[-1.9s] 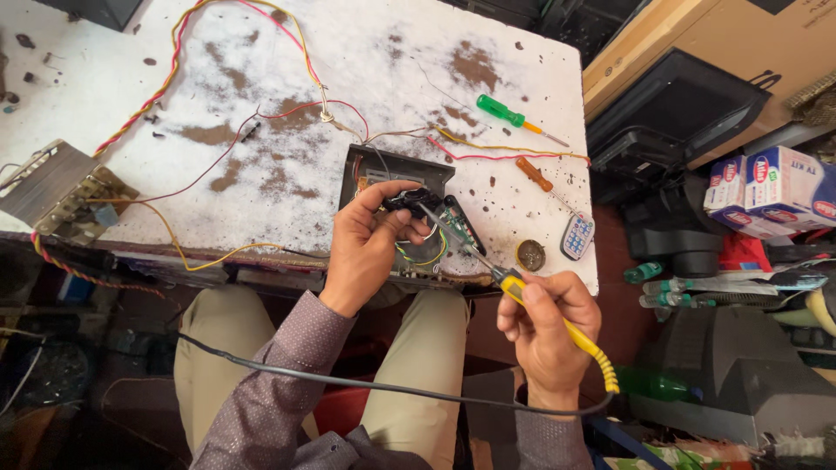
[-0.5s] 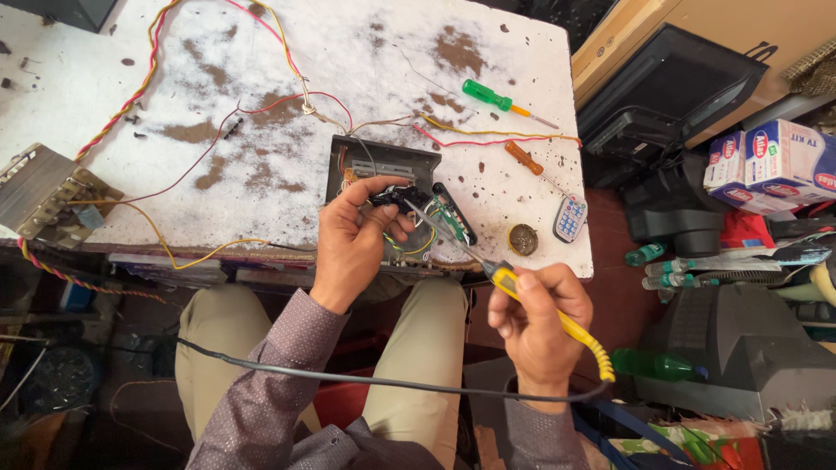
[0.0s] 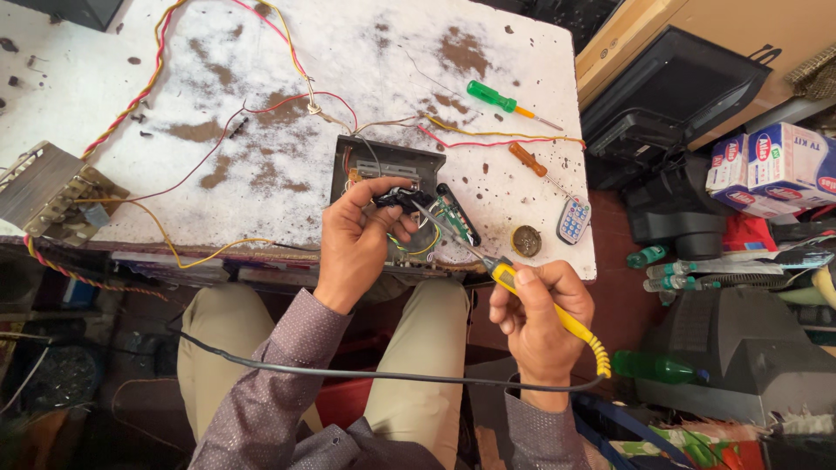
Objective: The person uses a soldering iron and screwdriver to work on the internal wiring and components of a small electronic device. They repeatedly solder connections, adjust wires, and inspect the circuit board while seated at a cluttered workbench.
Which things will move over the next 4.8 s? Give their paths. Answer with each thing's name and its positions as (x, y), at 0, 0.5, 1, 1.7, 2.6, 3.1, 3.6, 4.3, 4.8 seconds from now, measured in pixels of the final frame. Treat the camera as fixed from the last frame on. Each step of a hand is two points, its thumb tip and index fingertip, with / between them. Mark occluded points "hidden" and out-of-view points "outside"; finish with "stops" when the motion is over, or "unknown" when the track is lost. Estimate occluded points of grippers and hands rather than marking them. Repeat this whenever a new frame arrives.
yellow soldering iron: (507, 277) (498, 278) (494, 274) (506, 219) (449, 185) (448, 189) (449, 193) (443, 179) (444, 172)
left hand: (395, 208)/(407, 185) (394, 207)/(406, 184) (393, 206)/(404, 183) (398, 211)/(403, 188) (391, 221)/(400, 201) (400, 219)/(403, 195) (395, 225)/(404, 200) (402, 218)/(398, 196) (393, 203)/(394, 184)
right hand: (526, 272)/(521, 283) (520, 275)/(512, 284) (515, 272)/(511, 281) (501, 230)/(483, 214) (432, 200)/(439, 198) (422, 212)/(433, 203) (428, 207)/(439, 206) (418, 195)/(430, 192) (423, 188)/(433, 187)

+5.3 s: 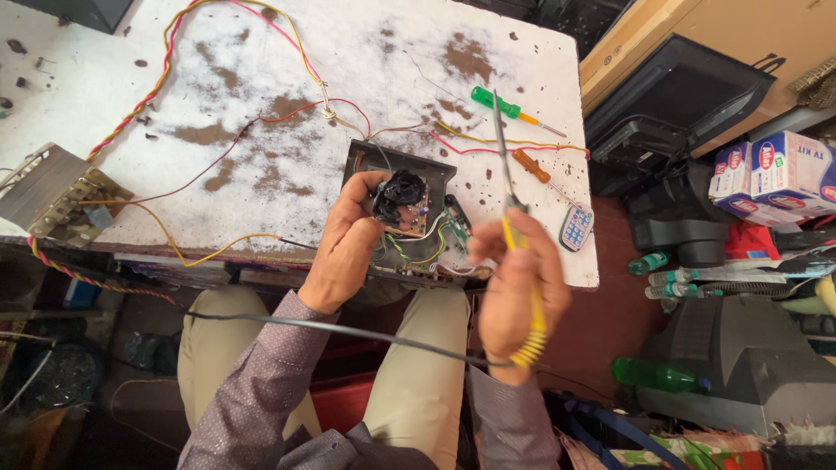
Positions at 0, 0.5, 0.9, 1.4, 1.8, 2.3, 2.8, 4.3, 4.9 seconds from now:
yellow soldering iron: (515, 222) (510, 282) (493, 277) (504, 285) (490, 295) (496, 298) (521, 305) hidden hidden
small black plastic wired component: (400, 195) (399, 196) (396, 199) (404, 200) (401, 200) (403, 203) (400, 200) (360, 201) (398, 215)
left hand: (378, 224)/(396, 183) (381, 230)/(396, 185) (389, 211)/(399, 187) (386, 214)/(401, 188) (383, 217)/(399, 191) (377, 221)/(399, 190) (382, 220)/(395, 185) (367, 208)/(361, 179) (390, 227)/(399, 190)
right hand: (523, 253)/(513, 217) (530, 286)/(512, 271) (512, 278)/(494, 262) (524, 287)/(510, 271) (505, 296)/(494, 280) (511, 302)/(501, 282) (538, 309)/(530, 283) (138, 203)/(122, 146) (414, 214)/(413, 205)

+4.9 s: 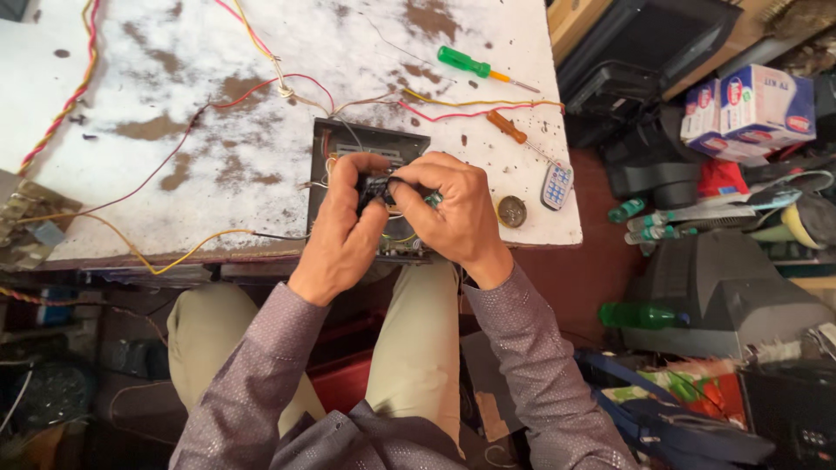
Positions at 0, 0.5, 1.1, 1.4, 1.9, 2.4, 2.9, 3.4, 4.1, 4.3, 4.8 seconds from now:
small black plastic wired component: (379, 191) (377, 185) (378, 189) (378, 188) (374, 178) (365, 183) (369, 185) (365, 188) (358, 189) stops
left hand: (372, 204)/(376, 164) (377, 199)/(376, 171) (378, 199)/(381, 170) (374, 196)/(378, 171) (371, 181)/(352, 168) (355, 180)/(349, 172) (363, 182)/(349, 174) (358, 183)/(346, 185) (351, 190)/(342, 174) (353, 192)/(346, 174) (350, 187)/(349, 174)
right hand: (395, 188)/(393, 179) (395, 183)/(395, 173) (389, 177)/(388, 171) (381, 167)/(379, 171) (394, 170)/(387, 155) (389, 169)/(383, 159) (381, 181)/(376, 160) (377, 172)/(373, 162) (372, 181)/(371, 172) (369, 182)/(369, 172) (366, 178)/(366, 166)

